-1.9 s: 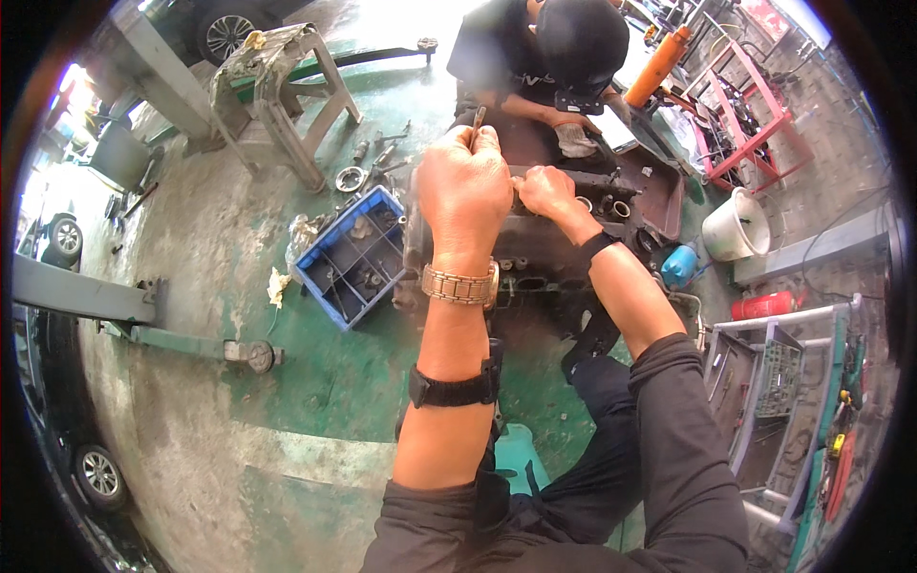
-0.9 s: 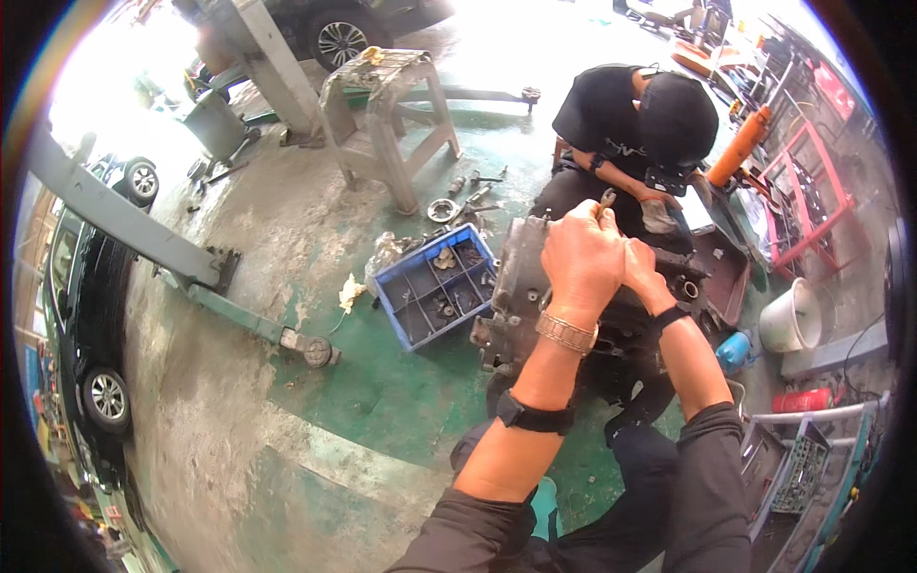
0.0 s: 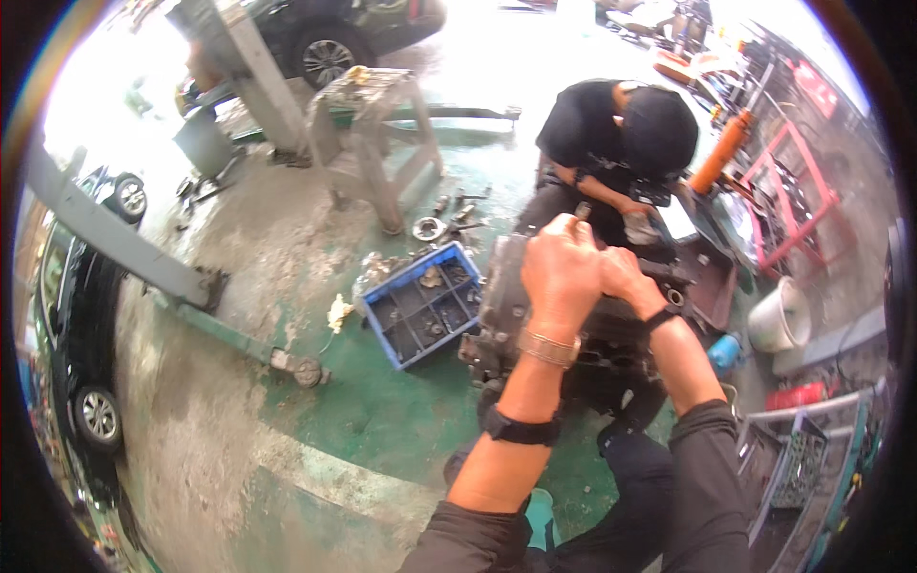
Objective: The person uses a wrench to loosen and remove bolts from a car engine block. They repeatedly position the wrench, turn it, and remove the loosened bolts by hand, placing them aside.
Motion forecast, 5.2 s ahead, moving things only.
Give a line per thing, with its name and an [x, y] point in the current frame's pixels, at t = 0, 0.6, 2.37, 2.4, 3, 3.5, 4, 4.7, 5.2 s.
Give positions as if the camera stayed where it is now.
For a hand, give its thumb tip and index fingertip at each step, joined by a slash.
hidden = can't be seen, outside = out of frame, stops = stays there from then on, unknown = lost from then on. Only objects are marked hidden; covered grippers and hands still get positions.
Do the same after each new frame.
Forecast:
silver combination wrench: [579, 218] [574, 218] [603, 222] [605, 221] [604, 248] [603, 270] [624, 284] [695, 295] [668, 306]
left hand: [583, 221]/[577, 229] [581, 222]/[580, 231] [606, 224]/[602, 233] [606, 224]/[603, 234] [580, 209]/[596, 221] [596, 218]/[607, 215] [637, 247]/[648, 243] [600, 229]/[595, 231] [603, 227]/[601, 232]
right hand: [589, 267]/[594, 268] [664, 267]/[671, 274] [669, 277]/[679, 277] [670, 277]/[679, 277] [653, 285]/[657, 282] [629, 306]/[621, 302] [617, 328]/[621, 299] [695, 307]/[697, 293] [672, 320]/[670, 306]

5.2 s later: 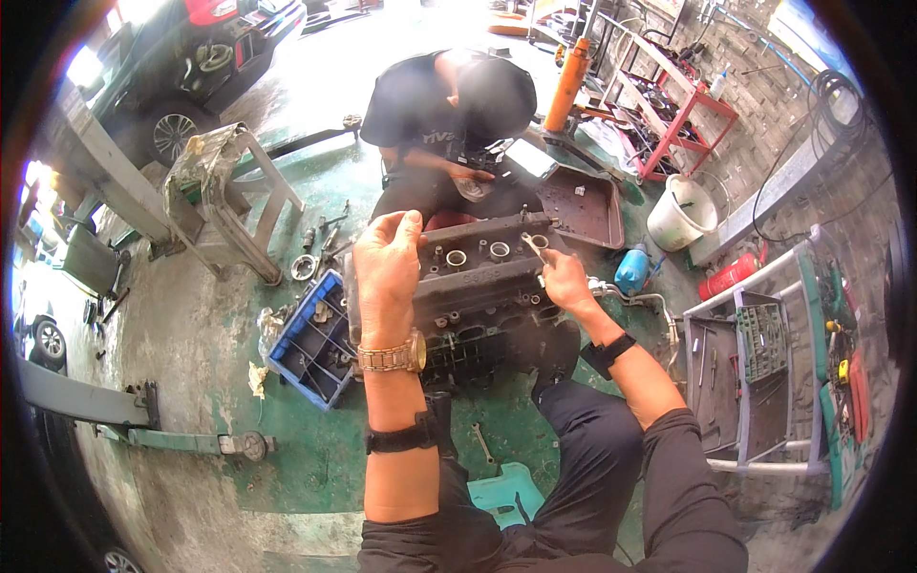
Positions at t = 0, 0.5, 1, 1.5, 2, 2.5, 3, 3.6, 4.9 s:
silver combination wrench: [539, 252] [540, 251] [540, 251] [539, 250] [540, 248] [547, 241] [551, 227] [547, 249] [528, 246]
right hand: [547, 263]/[542, 251] [546, 265]/[545, 252] [548, 264]/[545, 251] [548, 265]/[545, 253] [549, 257]/[546, 252] [558, 247]/[558, 239] [565, 228]/[568, 220] [554, 263]/[557, 250] [522, 255]/[522, 244]

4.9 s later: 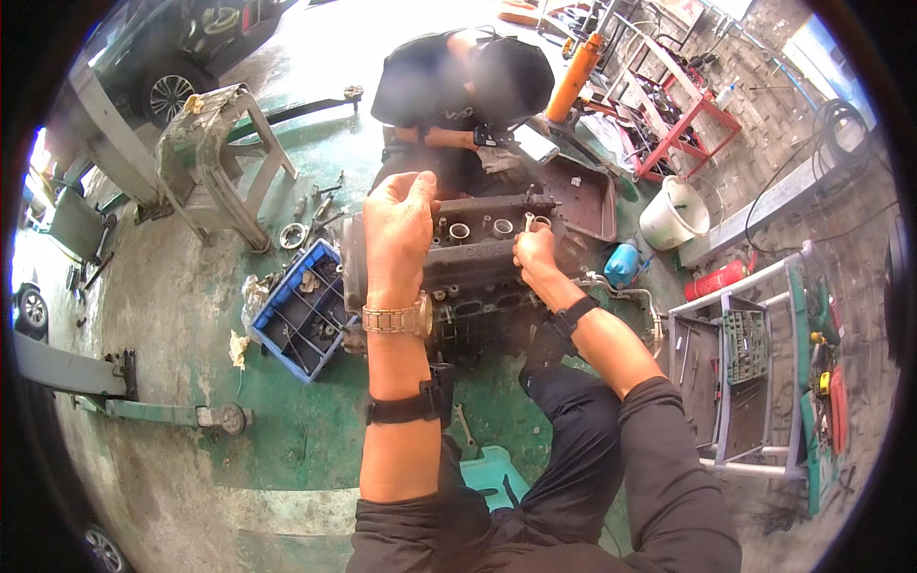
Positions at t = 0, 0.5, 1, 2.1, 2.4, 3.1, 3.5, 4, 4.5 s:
silver combination wrench: [527, 228] [531, 226] [552, 216] [541, 237] [531, 240] [509, 232] [533, 233] [550, 223] [555, 218]
right hand: [521, 236]/[522, 225] [530, 237]/[530, 223] [563, 222]/[569, 211] [542, 246]/[543, 246] [525, 241]/[524, 243] [507, 223]/[500, 225] [531, 241]/[531, 242] [564, 229]/[576, 226] [568, 221]/[577, 218]

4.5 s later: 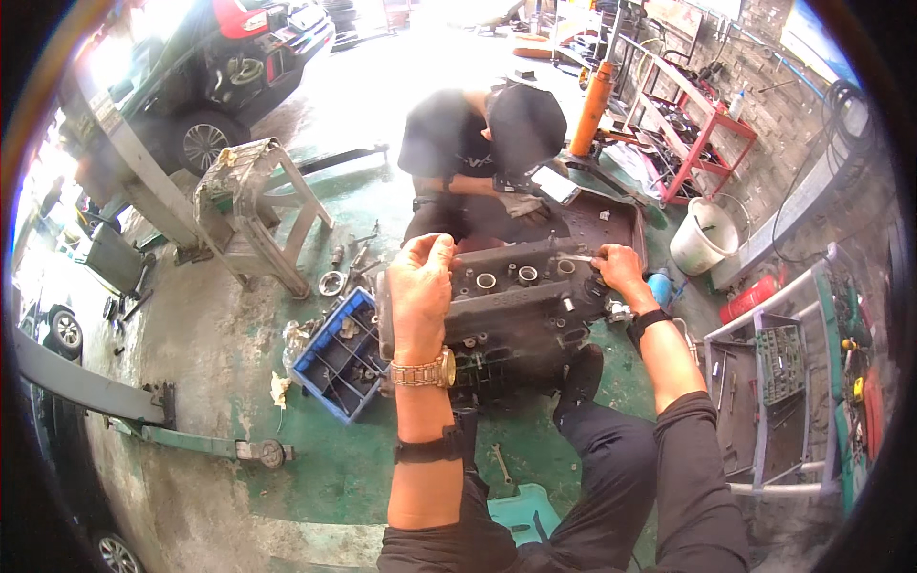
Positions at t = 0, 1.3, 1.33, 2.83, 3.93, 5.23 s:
silver combination wrench: [580, 258] [561, 279] [561, 279] [573, 276] [572, 233] [578, 282]
right hand: [593, 260]/[602, 256] [563, 284]/[562, 294] [563, 284]/[561, 294] [580, 284]/[582, 285] [588, 202]/[586, 204] [595, 284]/[600, 280]

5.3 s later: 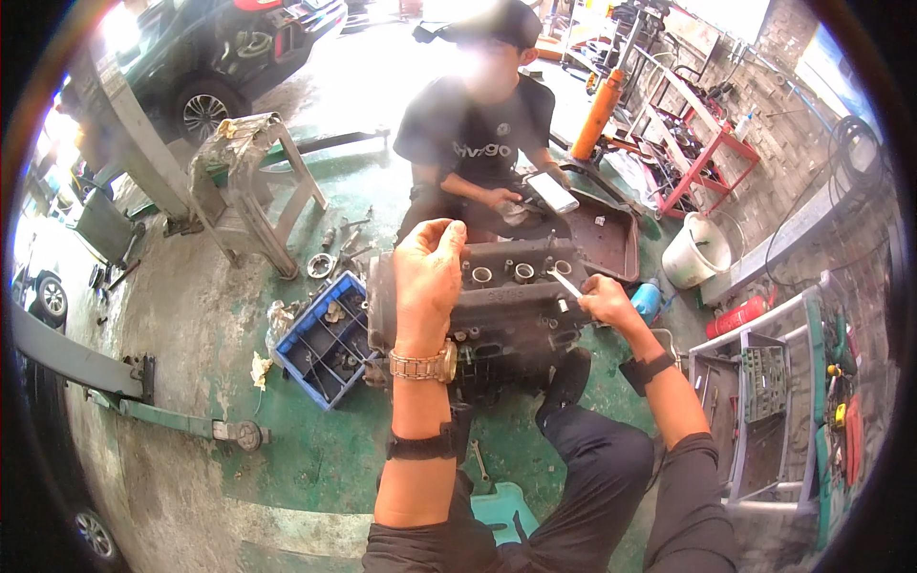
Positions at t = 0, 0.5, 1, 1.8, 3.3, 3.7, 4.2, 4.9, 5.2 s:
silver combination wrench: [570, 286] [553, 293] [542, 284] [529, 276] [579, 262] [577, 246] [573, 255] [554, 295] [544, 286]
right hand: [581, 297]/[585, 294] [549, 309]/[546, 315] [534, 295]/[531, 301] [514, 279]/[507, 284] [601, 260]/[604, 259] [596, 223]/[600, 220] [585, 253]/[587, 247] [551, 306]/[551, 313] [535, 294]/[533, 302]

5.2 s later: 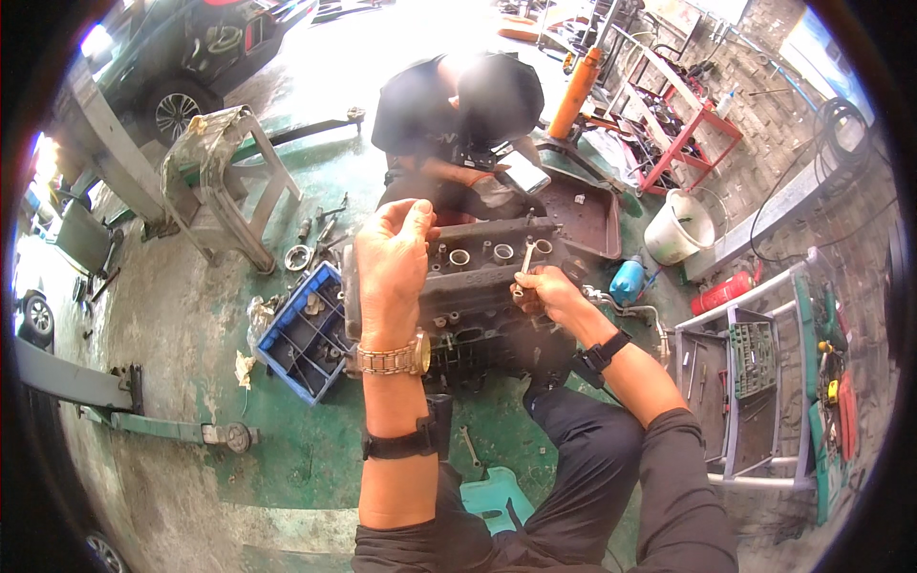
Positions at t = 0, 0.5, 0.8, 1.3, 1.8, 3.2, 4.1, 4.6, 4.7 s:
silver combination wrench: [524, 266] [518, 258] [520, 260] [517, 255] [534, 264] [556, 273] [525, 263] stops
right hand: [516, 275]/[514, 283] [510, 263]/[505, 270] [512, 266]/[506, 272] [506, 257]/[500, 268] [528, 268]/[527, 276] [572, 286]/[572, 286] [522, 274]/[519, 280] [510, 268]/[508, 273] [510, 267]/[508, 273]

